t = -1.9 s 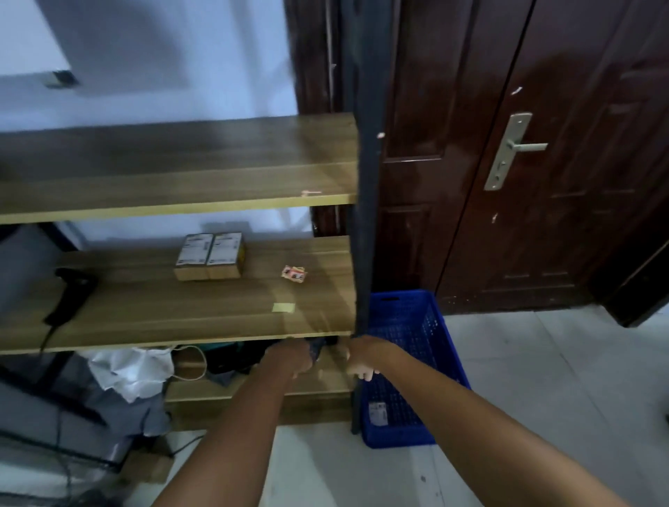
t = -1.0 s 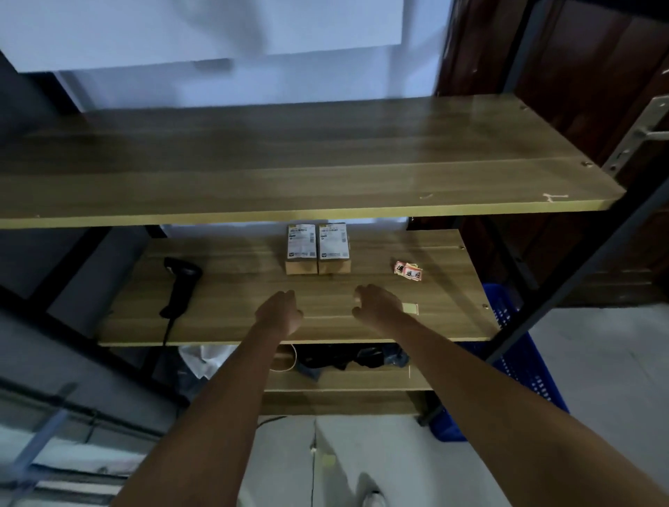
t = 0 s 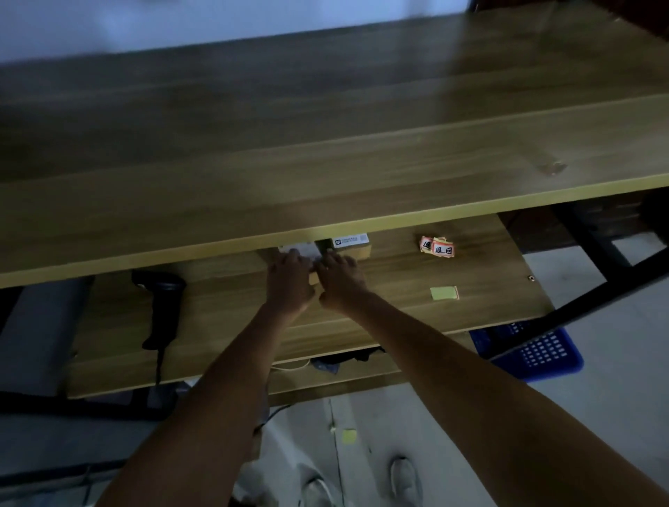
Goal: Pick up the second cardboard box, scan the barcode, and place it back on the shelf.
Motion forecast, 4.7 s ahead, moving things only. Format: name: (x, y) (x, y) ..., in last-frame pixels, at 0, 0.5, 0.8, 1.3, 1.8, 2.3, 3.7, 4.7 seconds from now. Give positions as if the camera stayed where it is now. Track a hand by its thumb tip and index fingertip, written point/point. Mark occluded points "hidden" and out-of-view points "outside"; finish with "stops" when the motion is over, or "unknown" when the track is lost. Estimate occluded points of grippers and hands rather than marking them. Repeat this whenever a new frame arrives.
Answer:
small cardboard box with white shipping label: (301, 255) (310, 292) (314, 297) (306, 302) (282, 303) (277, 299) (247, 316) (250, 309)
black corded barcode scanner: (163, 304) (163, 304) (163, 304) (159, 297) (168, 298) (228, 275) (249, 343) (245, 336)
left hand: (302, 286)/(310, 268) (308, 339)/(322, 316) (312, 343)/(327, 319) (178, 320)/(153, 307) (182, 331)/(148, 325) (249, 306)/(244, 304) (259, 341)/(252, 344) (259, 335)/(255, 331)
right hand: (321, 299)/(310, 263) (332, 348)/(319, 317) (336, 344)/(325, 317) (317, 328)/(325, 299) (296, 321)/(298, 300) (229, 302)/(247, 295) (239, 374)/(247, 365) (237, 369)/(243, 358)

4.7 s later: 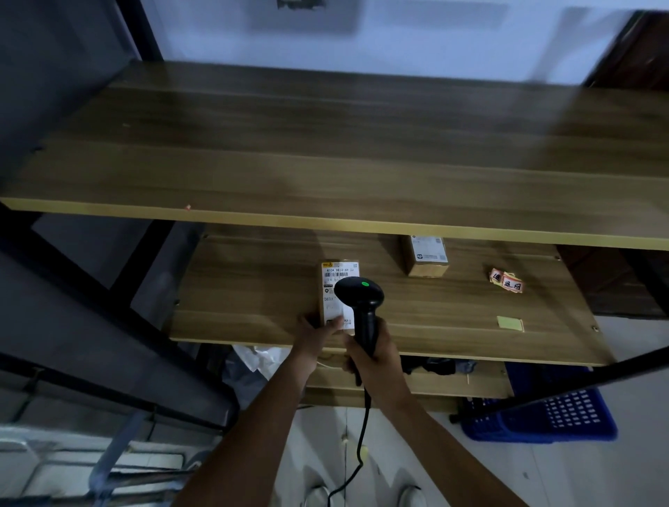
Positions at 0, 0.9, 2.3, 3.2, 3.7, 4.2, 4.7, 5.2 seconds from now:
small cardboard box with white shipping label: (339, 297) (342, 297) (239, 299) (208, 317) (243, 305) (374, 304) (428, 310) (423, 306)
black corded barcode scanner: (363, 313) (363, 311) (302, 273) (257, 271) (262, 273) stops
left hand: (346, 320)/(337, 318) (348, 320)/(334, 318) (251, 321)/(234, 329) (222, 341)/(214, 339) (260, 329)/(253, 325) (377, 317)/(362, 330) (427, 325)/(412, 332) (418, 319)/(405, 328)
right hand: (348, 339)/(356, 331) (348, 338)/(358, 330) (293, 288)/(298, 279) (259, 280)/(266, 275) (275, 280)/(275, 281) (383, 312)/(384, 302) (433, 324)/(428, 316) (434, 324)/(428, 310)

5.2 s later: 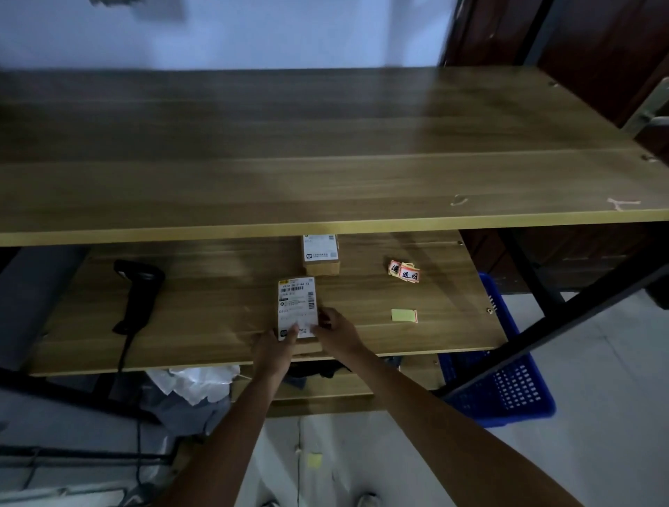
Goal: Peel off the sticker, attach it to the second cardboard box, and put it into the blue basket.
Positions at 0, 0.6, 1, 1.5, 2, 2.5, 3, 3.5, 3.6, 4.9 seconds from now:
red and white sticker with black characters: (409, 274) (409, 274) (409, 273) (408, 276) (413, 272) (330, 302) (293, 302) (293, 300) (294, 300) (292, 311)
left hand: (300, 322)/(293, 333) (297, 326)/(285, 336) (298, 326)/(283, 335) (301, 324)/(287, 333) (299, 324)/(281, 331) (318, 304)/(314, 308) (294, 305)/(293, 304) (292, 304)/(282, 303) (293, 304)/(289, 305) (283, 308)/(286, 311)
right hand: (313, 326)/(313, 312) (410, 284)/(416, 277) (414, 278)/(417, 267) (419, 276)/(419, 272) (425, 267)/(425, 266) (338, 306)/(340, 299) (311, 312)/(306, 313) (306, 310)/(299, 310) (305, 312)/(298, 311) (407, 319)/(407, 321)

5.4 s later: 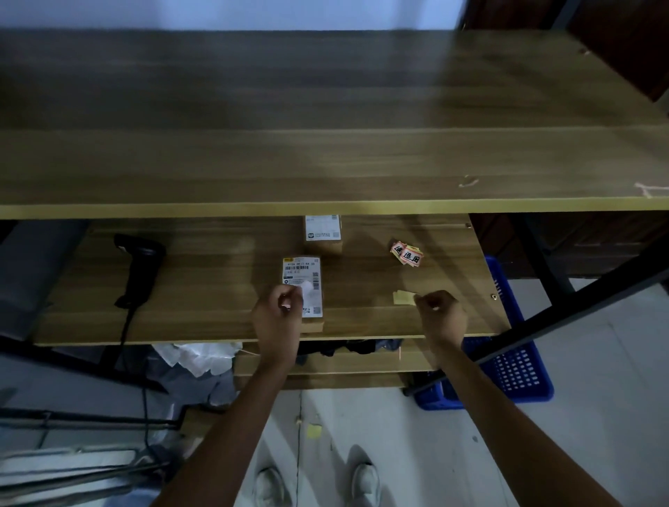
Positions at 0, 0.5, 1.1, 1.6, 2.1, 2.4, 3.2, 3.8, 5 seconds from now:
small cardboard box with white shipping label: (303, 291) (303, 291) (305, 291) (307, 300) (309, 301) (310, 301) (304, 299) (303, 299) (300, 315)
red and white sticker with black characters: (302, 289) (302, 280) (310, 266) (310, 266) (310, 267) (311, 267) (308, 270) (306, 272) (300, 284)
left hand: (299, 288)/(299, 293) (306, 292)/(306, 285) (310, 295)/(299, 279) (314, 303)/(297, 267) (312, 302)/(306, 264) (313, 302)/(306, 266) (307, 303)/(301, 263) (308, 301)/(299, 263) (285, 274)/(280, 278)
right hand: (416, 298)/(416, 305) (308, 285)/(303, 293) (320, 262)/(321, 269) (316, 262)/(318, 271) (313, 263)/(316, 272) (315, 263)/(317, 272) (308, 291)/(308, 264) (312, 281)/(316, 265) (310, 274)/(308, 287)

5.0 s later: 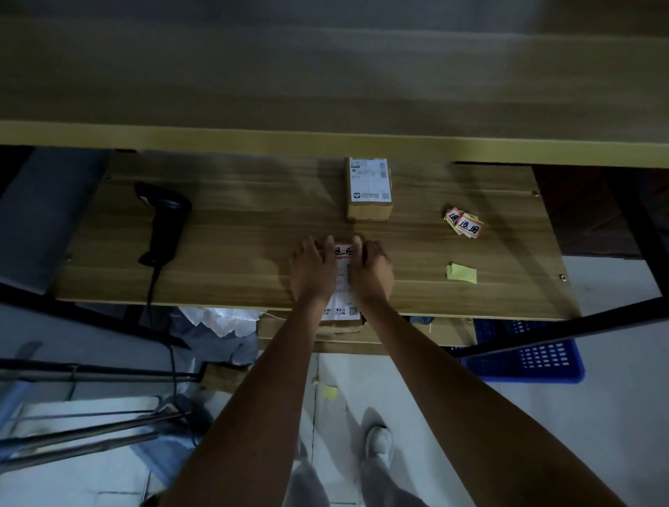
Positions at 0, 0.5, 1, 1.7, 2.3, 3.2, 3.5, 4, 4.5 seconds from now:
small cardboard box with white shipping label: (342, 285) (341, 285) (341, 286) (341, 284) (335, 283) (329, 285) (368, 307) (505, 362) outside
red and white sticker with black characters: (344, 251) (342, 252) (342, 250) (342, 251) (345, 250) (342, 244) (386, 266) (538, 327) outside
left hand: (328, 239)/(319, 243) (327, 240)/(319, 244) (336, 242)/(317, 242) (326, 243)/(318, 244) (307, 271)/(307, 272) (315, 288)/(317, 276) (354, 310)/(354, 291) (490, 362)/(476, 337) outside/(655, 412)
right hand: (358, 241)/(353, 254) (359, 245)/(354, 254) (349, 243)/(351, 253) (360, 244)/(354, 253) (347, 276)/(344, 284) (336, 297)/(351, 280) (376, 320)/(390, 304) (516, 385)/(529, 365) outside

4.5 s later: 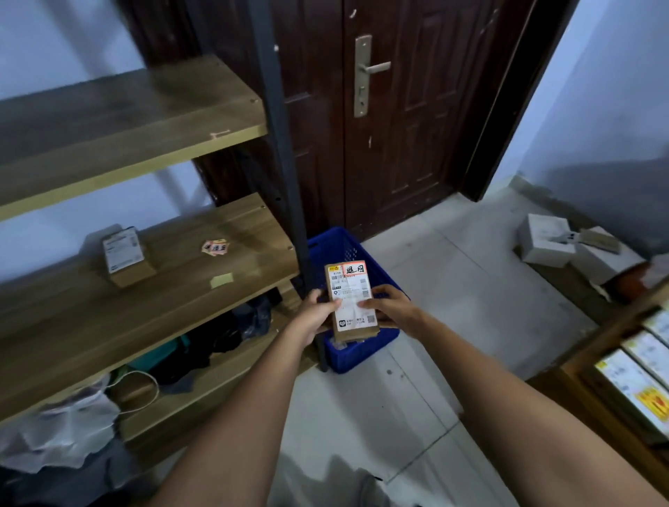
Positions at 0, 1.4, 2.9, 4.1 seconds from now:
small cardboard box with white shipping label: (351, 299) (357, 255) (355, 334) (359, 326)
red and white sticker with black characters: (354, 269) (353, 243) (351, 324) (356, 317)
left hand: (342, 301)/(335, 293) (349, 263)/(346, 263) (350, 333)/(349, 335) (337, 302)/(334, 301)
right hand: (360, 303)/(367, 294) (362, 254)/(366, 259) (355, 329)/(356, 326) (357, 296)/(355, 294)

